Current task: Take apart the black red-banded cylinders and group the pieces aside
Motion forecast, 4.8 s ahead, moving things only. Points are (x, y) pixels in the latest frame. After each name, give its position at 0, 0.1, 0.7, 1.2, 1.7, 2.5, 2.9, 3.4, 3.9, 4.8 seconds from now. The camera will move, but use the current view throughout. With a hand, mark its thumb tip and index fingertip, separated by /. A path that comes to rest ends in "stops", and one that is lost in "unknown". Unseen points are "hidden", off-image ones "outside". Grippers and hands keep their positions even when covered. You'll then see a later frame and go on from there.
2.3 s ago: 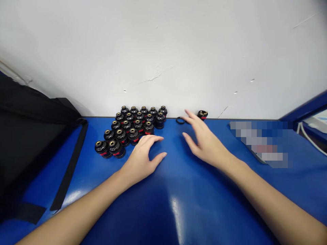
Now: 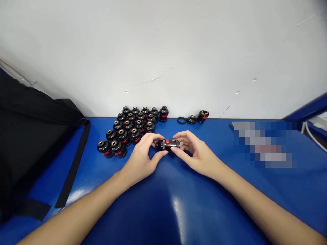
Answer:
black red-banded cylinder body: (170, 144) (169, 144) (166, 147) (166, 149) (165, 150) (166, 148) (166, 147) (168, 146) (170, 146) (166, 145)
black threaded ring: (178, 144) (176, 144) (174, 147) (174, 149) (172, 152) (173, 148) (172, 148) (175, 145) (177, 144) (174, 147)
black domed cap with brass insert: (160, 144) (159, 143) (157, 147) (156, 148) (154, 148) (156, 146) (154, 146) (158, 145) (161, 146) (154, 145)
left hand: (165, 151)/(165, 140) (164, 150)/(165, 138) (163, 148)/(165, 147) (164, 150)/(164, 148) (163, 145)/(163, 149) (164, 146)/(165, 145) (162, 143)/(163, 144) (164, 148)/(167, 141) (166, 152)/(168, 141) (161, 143)/(163, 142)
right hand: (171, 149)/(173, 140) (172, 150)/(173, 141) (169, 155)/(169, 148) (169, 157)/(170, 148) (172, 156)/(166, 150) (169, 156)/(168, 139) (171, 155)/(168, 144) (173, 149)/(169, 143) (173, 147)/(170, 141) (171, 153)/(166, 141)

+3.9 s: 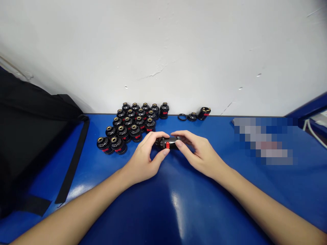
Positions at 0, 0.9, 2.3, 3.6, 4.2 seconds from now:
left hand: (167, 148)/(169, 138) (161, 139)/(163, 139) (161, 140)/(163, 137) stops
right hand: (174, 143)/(170, 137) (172, 149)/(167, 137) (169, 151)/(169, 133) (175, 140)/(170, 133) (174, 141)/(170, 135)

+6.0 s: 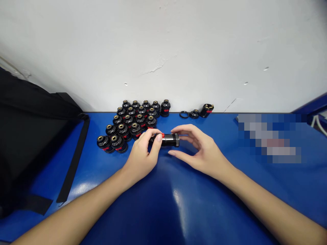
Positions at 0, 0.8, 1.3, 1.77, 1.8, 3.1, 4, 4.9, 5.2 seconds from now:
black threaded ring: (177, 140) (183, 132) (191, 123) (188, 113) stops
left hand: (160, 136)/(163, 137) (158, 135)/(160, 140) (160, 136)/(161, 139) (160, 135)/(162, 138) (160, 135)/(162, 138) (161, 135)/(162, 139) (165, 140)/(164, 138) (167, 141)/(163, 143) (167, 143)/(165, 141)
right hand: (172, 151)/(173, 133) (179, 139)/(182, 133) (190, 128)/(189, 127) (185, 115)/(183, 114) (184, 115)/(182, 114) (184, 113)/(182, 113) (168, 133)/(169, 146) (171, 139)/(167, 142) (171, 139)/(167, 145)

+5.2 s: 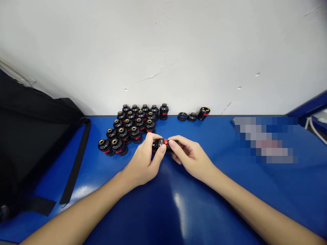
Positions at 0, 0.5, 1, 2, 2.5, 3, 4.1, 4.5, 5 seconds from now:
black domed cap with brass insert: (158, 144) (154, 147) (153, 148) (150, 145) (150, 146) (154, 145) (153, 144) (151, 144) (154, 143)
left hand: (165, 146)/(163, 144) (160, 142)/(157, 146) (159, 140)/(157, 146) (156, 137)/(153, 145) (156, 136)/(154, 145) (161, 140)/(159, 141) (160, 138)/(158, 141) (156, 137)/(157, 139) (155, 137)/(158, 137)
right hand: (168, 142)/(165, 147) (164, 147)/(160, 151) (165, 147)/(160, 152) (163, 153)/(160, 139) (164, 154)/(162, 145) (165, 147)/(162, 141) (166, 151)/(168, 144) (168, 151)/(166, 141) (170, 151)/(167, 141)

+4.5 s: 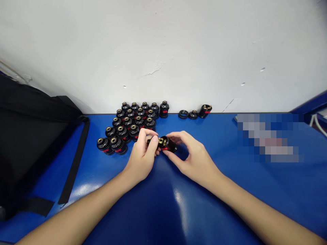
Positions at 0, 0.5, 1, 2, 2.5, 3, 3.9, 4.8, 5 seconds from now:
black red-banded cylinder body: (167, 144) (167, 143) (171, 141) (206, 118) stops
black domed cap with brass insert: (151, 142) (154, 142) (156, 142) (155, 143) (156, 143) (156, 142) (163, 149) (194, 112) (193, 112)
left hand: (156, 136)/(157, 138) (155, 135)/(158, 135) (156, 136)/(158, 135) (157, 137)/(159, 136) (157, 137)/(159, 136) (159, 138)/(160, 136) (169, 154)/(170, 141) (162, 145)/(167, 137) (162, 144)/(167, 138)
right hand: (168, 150)/(166, 139) (170, 149)/(167, 139) (170, 147)/(173, 137) (200, 123)/(204, 112) (206, 120)/(210, 112) (207, 119)/(207, 116) (172, 153)/(162, 149) (195, 110)/(194, 110) (194, 109)/(193, 111)

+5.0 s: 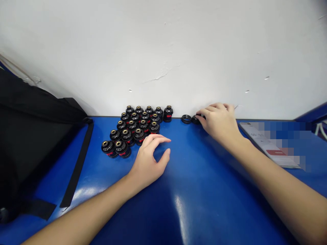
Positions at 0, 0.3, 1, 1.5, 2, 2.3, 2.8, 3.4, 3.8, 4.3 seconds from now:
black red-banded cylinder with cap and ring: (168, 114) (168, 114) (171, 121) (179, 155) (172, 153) (172, 148) (173, 146) (172, 148) stops
left hand: (167, 149)/(172, 143) (166, 149)/(171, 143) (165, 148)/(170, 141) (163, 148)/(168, 140) (162, 148)/(168, 141) (164, 150)/(166, 134) (174, 154)/(171, 138) (174, 150)/(172, 148) (173, 148)/(169, 150) (172, 148)/(168, 150)
right hand: (199, 115)/(198, 116) (189, 114)/(183, 108) (171, 123)/(167, 115) (179, 161)/(178, 152) (172, 163)/(168, 153) (177, 153)/(167, 146) (178, 145)/(176, 143) (175, 151)/(176, 150) (174, 152)/(174, 149) (174, 152)/(173, 150)

